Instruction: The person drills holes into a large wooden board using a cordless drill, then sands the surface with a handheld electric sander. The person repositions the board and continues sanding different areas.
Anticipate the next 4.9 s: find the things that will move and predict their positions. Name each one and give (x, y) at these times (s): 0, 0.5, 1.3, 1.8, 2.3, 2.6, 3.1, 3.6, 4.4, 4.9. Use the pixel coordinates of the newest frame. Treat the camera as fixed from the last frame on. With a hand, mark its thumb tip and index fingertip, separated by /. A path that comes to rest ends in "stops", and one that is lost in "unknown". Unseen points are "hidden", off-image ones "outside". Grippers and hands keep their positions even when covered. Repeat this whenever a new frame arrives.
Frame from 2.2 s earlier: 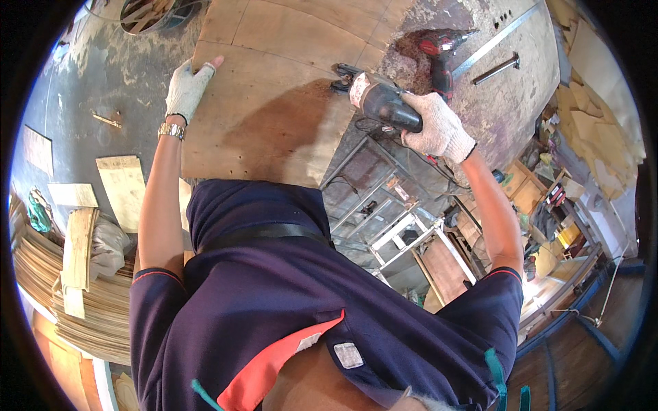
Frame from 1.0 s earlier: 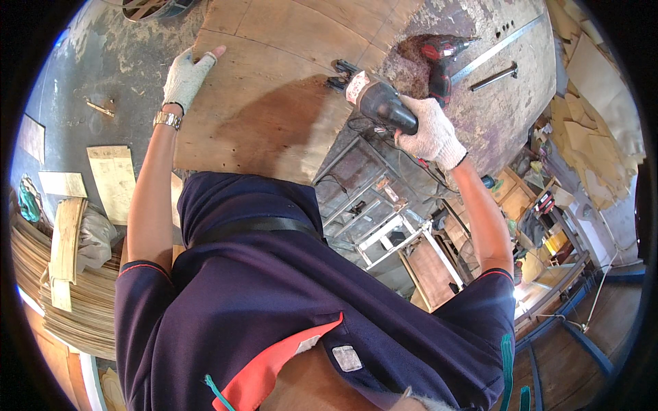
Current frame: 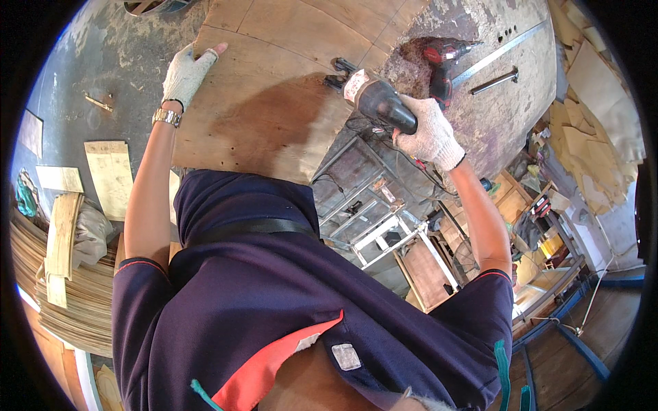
dark blue electric jigsaw: (373, 99) (371, 97) (367, 95) (365, 93) (362, 92) (359, 90) (354, 87) (349, 83) (344, 81) (341, 79)
right hand: (395, 131)/(395, 110) (393, 130)/(393, 106) (391, 128)/(389, 105) (388, 127)/(387, 105) (385, 124)/(385, 102) (381, 122)/(382, 101) (378, 120)/(377, 100) (374, 118)/(372, 97) (369, 112)/(368, 92) (366, 112)/(365, 90)

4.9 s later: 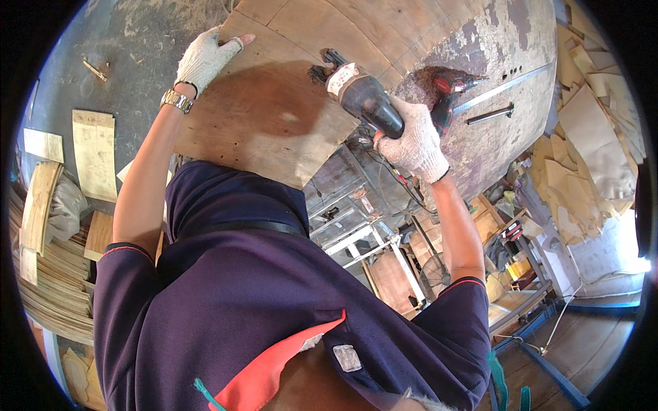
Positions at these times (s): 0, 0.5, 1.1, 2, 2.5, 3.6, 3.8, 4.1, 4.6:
dark blue electric jigsaw: (359, 95) (355, 91) (351, 87) (345, 83) (341, 79) (333, 71) (331, 70) (328, 67) (324, 65)
large plywood board: (311, 58) (312, 57) (313, 57) (316, 55) (315, 51) (320, 47) stops
left hand: (253, 40)/(232, 37) (255, 38)/(234, 35) (254, 40)/(234, 35) (254, 41)/(235, 36) (249, 52)/(240, 40) (250, 52)/(245, 42) stops
right hand: (377, 131)/(379, 109) (375, 128)/(376, 106) (371, 126)/(374, 102) (364, 121)/(368, 98) (360, 119)/(364, 93) (353, 113)/(359, 82) (352, 111)/(358, 79) (349, 109)/(354, 81) (344, 105)/(352, 82)

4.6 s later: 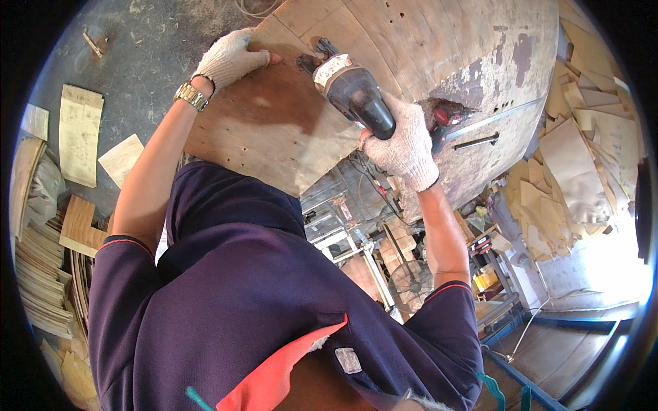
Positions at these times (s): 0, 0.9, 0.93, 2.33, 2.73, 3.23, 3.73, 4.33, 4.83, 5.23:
dark blue electric jigsaw: (349, 88) (344, 87) (345, 87) (336, 74) (335, 73) (333, 69) (332, 67) (329, 63) (372, 106) (383, 198)
large plywood board: (340, 62) (340, 61) (340, 62) (341, 54) (341, 55) (340, 53) (339, 52) (337, 42) (360, 35) (346, 38)
left hand: (274, 58)/(266, 42) (271, 62)/(264, 48) (273, 62)/(264, 48) (270, 60)/(264, 44) (269, 60)/(263, 44) (271, 60)/(267, 42) (270, 60)/(266, 42) (256, 60)/(239, 49) (251, 52)/(241, 48) (261, 18)/(239, 15)
right hand: (362, 131)/(371, 109) (357, 132)/(366, 105) (357, 131)/(366, 106) (349, 121)/(360, 94) (347, 122)/(359, 89) (349, 113)/(354, 81) (344, 115)/(355, 82) (341, 105)/(345, 78) (379, 157)/(384, 127) (372, 217)/(378, 205)

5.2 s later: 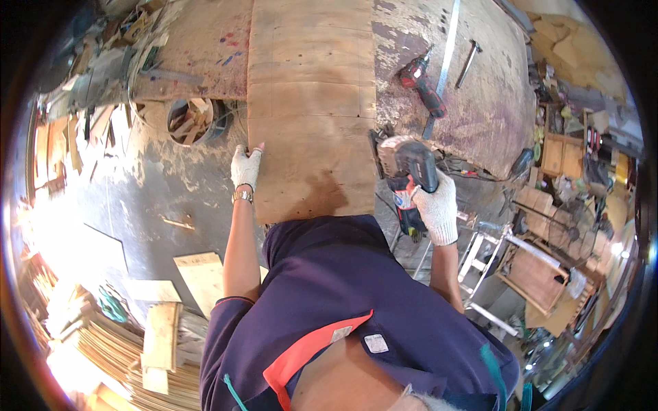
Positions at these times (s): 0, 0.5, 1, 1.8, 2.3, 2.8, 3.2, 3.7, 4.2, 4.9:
dark blue electric jigsaw: (407, 170) (398, 229) (383, 237) (405, 225) (416, 225) (346, 239) (321, 222) (291, 178) (266, 171) (274, 157)
large plywood board: (311, 108) (297, 97) (246, 82) (289, 123) (322, 104) (321, 104) (330, 109) stops
left hand: (259, 143)/(250, 151) (237, 108)/(234, 125) (177, 86)/(172, 95) (231, 75)/(216, 82) (286, 43)/(267, 47) (306, 37)/(288, 36) (316, 40)/(309, 21) (348, 66)/(355, 40) stops
right hand: (411, 189)/(410, 178) (400, 239)/(399, 236) (388, 253)/(388, 249) (402, 241)/(402, 236) (408, 236)/(410, 232) (333, 249)/(340, 249) (299, 232)/(311, 232) (262, 197)/(281, 196) (231, 188)/(261, 190) (245, 148)/(258, 159)

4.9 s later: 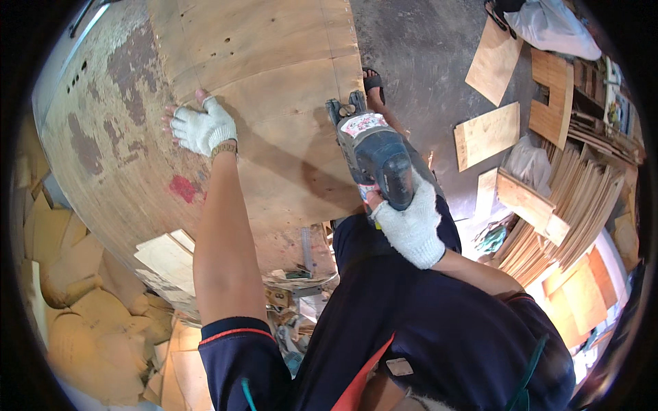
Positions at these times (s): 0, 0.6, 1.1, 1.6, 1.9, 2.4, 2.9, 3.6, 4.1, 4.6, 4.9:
dark blue electric jigsaw: (372, 149) (354, 144) (353, 142) (352, 143) (352, 143) (352, 141) (352, 138) (351, 134) (351, 132) (349, 129) (350, 126)
large plywood board: (263, 74) (257, 82) hidden hidden hidden hidden (256, 85) (254, 87) stops
right hand: (373, 196)/(381, 170) (338, 185)/(350, 168) (342, 186)/(353, 169) (342, 187)/(355, 165) (341, 187)/(355, 164) (345, 187)/(359, 163) (347, 186)/(361, 160) (347, 183)/(363, 157) (347, 181)/(362, 152) (345, 179)/(361, 150) (344, 178)/(361, 146)

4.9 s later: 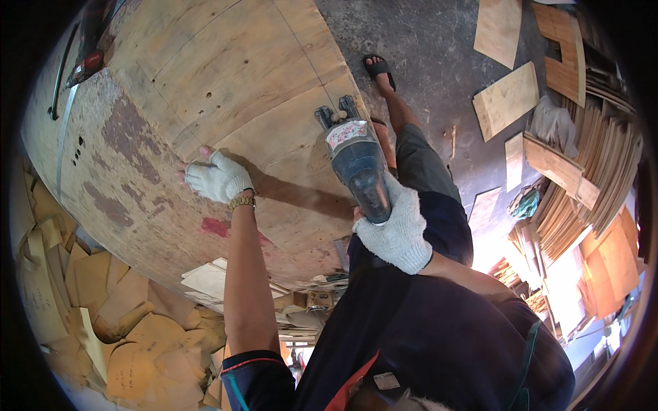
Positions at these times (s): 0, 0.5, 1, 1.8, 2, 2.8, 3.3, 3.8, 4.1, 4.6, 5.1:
dark blue electric jigsaw: (357, 157) (355, 156) (354, 154) (351, 150) (351, 149) (349, 147) (348, 144) (346, 142) (344, 139) (342, 136) (340, 134)
right hand: (359, 212)/(372, 176) (359, 212)/(373, 173) (358, 210)/(374, 172) (356, 207)/(366, 168) (355, 205)/(367, 168) (352, 207)/(364, 161) (348, 208)/(368, 155) (347, 207)/(366, 151) (350, 199)/(360, 157) (348, 197)/(358, 155) (342, 201)/(360, 144)

